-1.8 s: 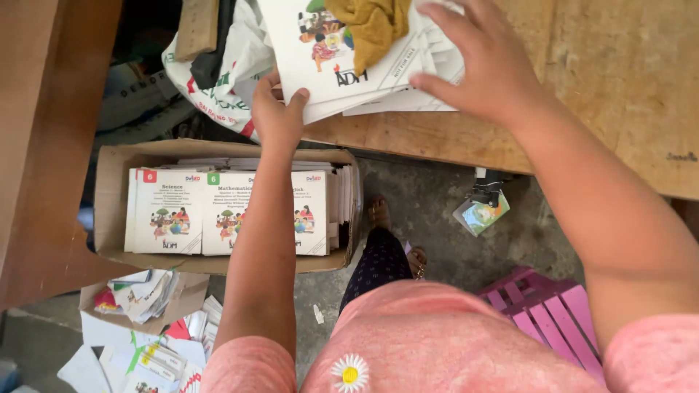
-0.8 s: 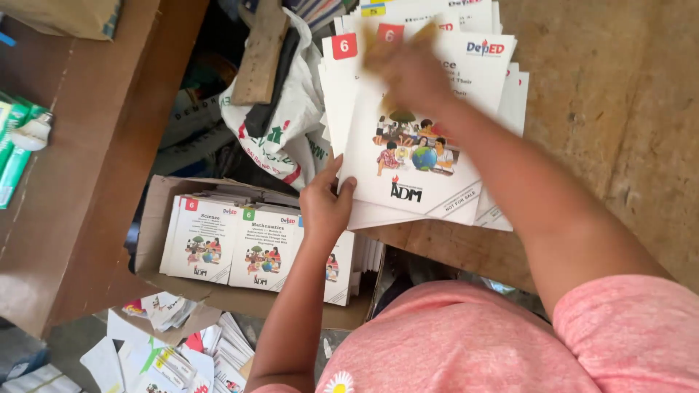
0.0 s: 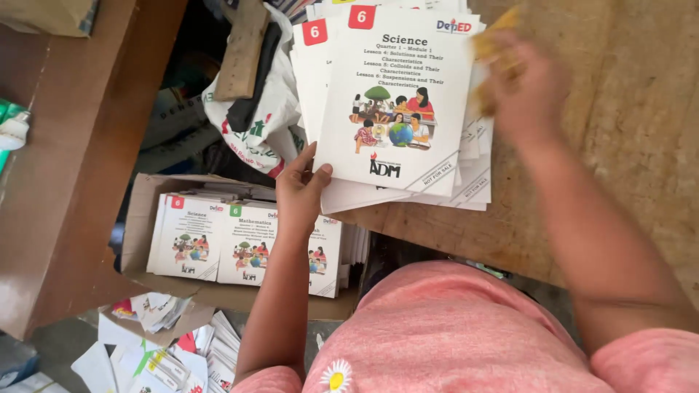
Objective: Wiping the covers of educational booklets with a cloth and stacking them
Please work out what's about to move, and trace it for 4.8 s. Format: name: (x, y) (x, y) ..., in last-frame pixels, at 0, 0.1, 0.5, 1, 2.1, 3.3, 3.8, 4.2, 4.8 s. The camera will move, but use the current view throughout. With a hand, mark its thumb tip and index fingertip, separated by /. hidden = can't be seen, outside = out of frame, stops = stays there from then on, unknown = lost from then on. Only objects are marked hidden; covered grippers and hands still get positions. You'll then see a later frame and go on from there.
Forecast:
mustard yellow cloth: (494, 55) (385, 123) (451, 31) (608, 7) (368, 59) (416, 99) (416, 99) (416, 99) (405, 34)
white Science 6 booklet: (399, 100) (394, 90) (388, 95) (347, 42) (386, 86) (519, 96) (637, 155) (624, 139) (624, 139)
white Science 6 booklet: (312, 68) (312, 68) (312, 68) (312, 68) (312, 68) (312, 68) (312, 68) (347, 102) (380, 93)
left hand: (326, 168)/(314, 144) (331, 171)/(318, 141) (327, 172)/(324, 156) (338, 112)/(343, 110) (371, 187)/(371, 182) (418, 133)/(413, 125) (535, 200)/(531, 198) (343, 164)/(318, 145) (342, 167)/(311, 147)
right hand: (505, 64)/(490, 39) (381, 158)/(369, 108) (445, 54)/(438, 17) (566, 15)/(559, 11) (371, 100)/(373, 86) (603, 108)/(627, 81) outside (530, 133)/(547, 85) (400, 25)/(413, 30)

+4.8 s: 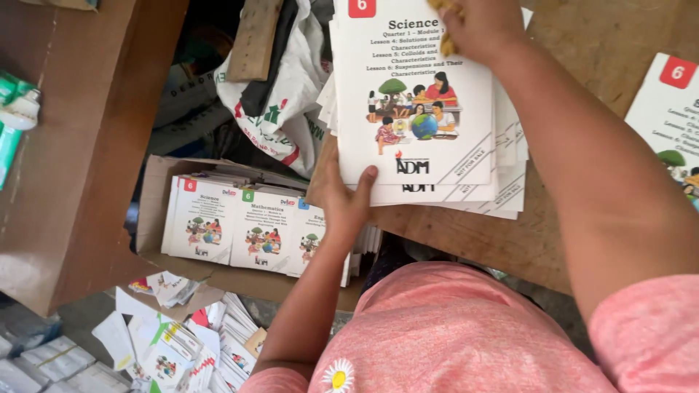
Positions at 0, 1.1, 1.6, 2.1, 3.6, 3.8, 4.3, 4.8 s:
mustard yellow cloth: (448, 22) (411, 88) (402, 103) (394, 117) outside (432, 75) (441, 76) (441, 76)
white Science 6 booklet: (415, 87) (416, 76) (377, 72) (415, 78) (353, 57) (272, 64) (574, 140) outside
left hand: (371, 169)/(338, 145) (351, 161)/(336, 156) (301, 130)/(296, 133) (415, 183)/(417, 181) (236, 109)/(228, 126) (126, 118)/(118, 122) (483, 148)/(475, 109) (601, 213)/(601, 181)
right hand: (443, 11)/(456, 16) (416, 117)/(411, 87) unknown

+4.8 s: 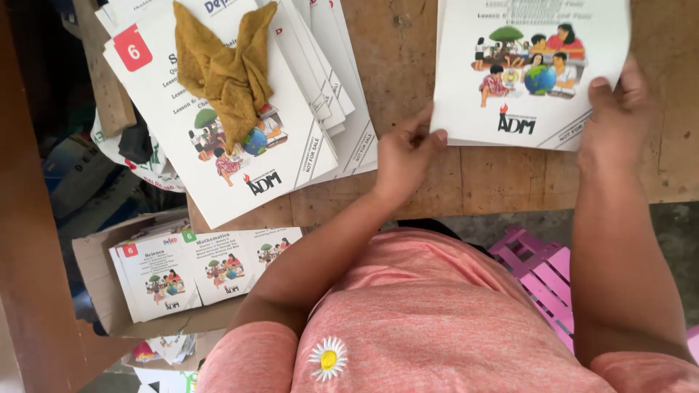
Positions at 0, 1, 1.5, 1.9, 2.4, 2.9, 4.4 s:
mustard yellow cloth: (227, 74) (168, 100) (141, 31) (188, 121) (218, 127) (181, 150) (270, 49)
white Science 6 booklet: (530, 55) (515, 46) stops
white Science 6 booklet: (213, 109) (220, 110) (210, 100) (218, 98) (220, 80) (210, 78) (155, 91)
left hand: (440, 134)/(431, 102) (222, 204)/(207, 212) (205, 190)/(201, 208) (203, 191)/(197, 217) (192, 184)/(185, 166) (209, 196)/(173, 163) (198, 193)/(201, 176)
right hand: (595, 84)/(603, 47) (191, 119)/(162, 93) (126, 71)/(139, 48) (210, 143)/(181, 135) (223, 179)/(208, 164) (198, 179)/(165, 155) (242, 115)/(245, 107)

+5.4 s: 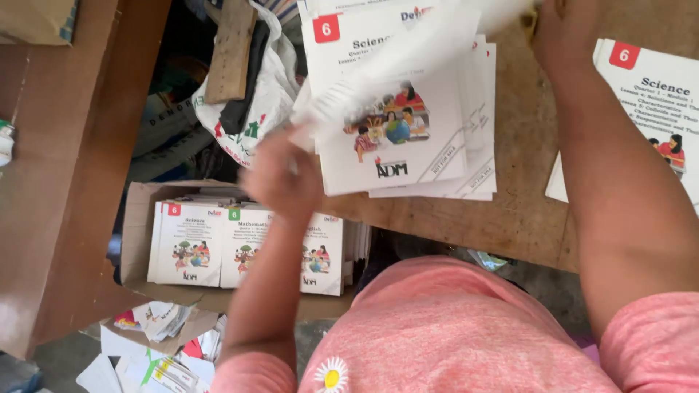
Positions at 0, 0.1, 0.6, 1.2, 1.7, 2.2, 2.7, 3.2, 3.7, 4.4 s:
mustard yellow cloth: (532, 22) (503, 24) (475, 53) (439, 90) (409, 77) (364, 58) outside (481, 0) (501, 20) (308, 76)
white Science 6 booklet: (404, 60) (308, 64) (541, 102) (661, 134) (637, 108) stops
white Science 6 booklet: (388, 120) (388, 120) (388, 120) (388, 120) (378, 97) (392, 83) (382, 82) (377, 82) (369, 45) (376, 67)
left hand: (292, 134)/(294, 146) (208, 90)/(217, 109) (432, 143)/(397, 103) (541, 193)/(546, 192) (345, 187)/(318, 176) (336, 173)/(325, 179) (330, 164)/(316, 181) (321, 164)/(318, 160) (379, 152)/(386, 144) (373, 180)/(384, 173)
right hand: outside/(552, 17) (518, 17)/(517, 17) (603, 135)/(570, 116) outside (375, 145)/(374, 98) (360, 100)/(356, 88) outside (477, 26)/(475, 21) (445, 89)/(451, 60) (304, 107)/(300, 109)

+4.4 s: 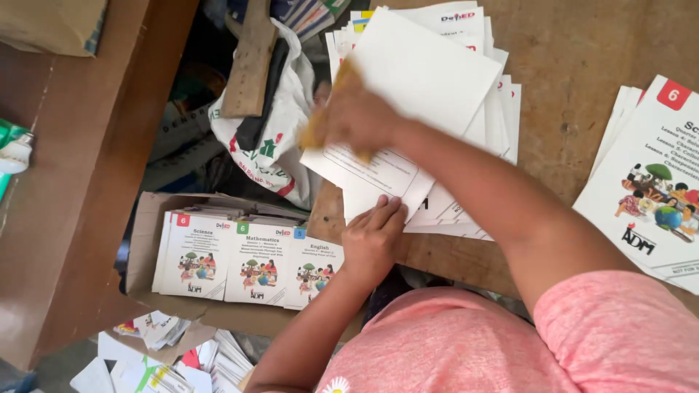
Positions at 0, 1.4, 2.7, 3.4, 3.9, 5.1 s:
mustard yellow cloth: (333, 104) hidden (360, 151) (374, 31) (439, 28) (545, 28)
white Science 6 booklet: (404, 104) (621, 187) outside stops
white Science 6 booklet: hidden hidden (405, 132) (406, 114) (407, 110) (387, 108)
left hand: (394, 212)/(405, 206) (443, 222)/(421, 187) (353, 210)/(333, 203) (347, 195)/(335, 207) (346, 188)/(335, 201) (308, 161)/(307, 178)
right hand: (327, 135)/(322, 136) (555, 181)/(542, 165) (366, 182)/(360, 161) (374, 66)/(354, 57) (425, 61)/(417, 50) (563, 3)/(556, 5)

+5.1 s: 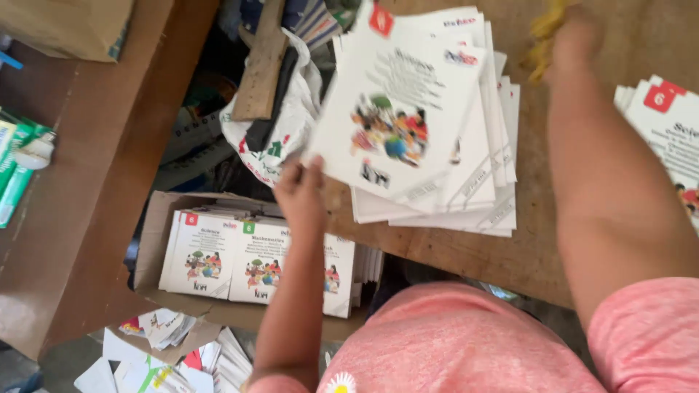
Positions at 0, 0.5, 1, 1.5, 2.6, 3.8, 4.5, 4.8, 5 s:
mustard yellow cloth: (546, 38) (408, 141) (356, 152) (406, 156) (473, 128) (367, 136) (424, 30) (403, 67) (411, 71)
white Science 6 booklet: (395, 109) (428, 105) (435, 111) (433, 114) (678, 169) (652, 177) stops
white Science 6 booklet: (464, 164) (464, 164) (464, 164) (464, 164) (464, 164) (407, 125) (416, 127) stops
left hand: (319, 159)/(318, 175) (426, 211)/(431, 205) (422, 219)/(422, 220) (415, 215)/(411, 228) (545, 208)/(542, 177) (367, 203)/(345, 197) (364, 193)/(345, 195) (362, 193)/(346, 197) (363, 191)/(347, 206)
right hand: (563, 14)/(556, 16) (405, 192)/(395, 173) (356, 175)/(340, 159) (404, 187)/(387, 164) outside (375, 159)/(370, 152) (405, 67)/(398, 45) (389, 117)/(391, 76) (413, 112)/(401, 87)

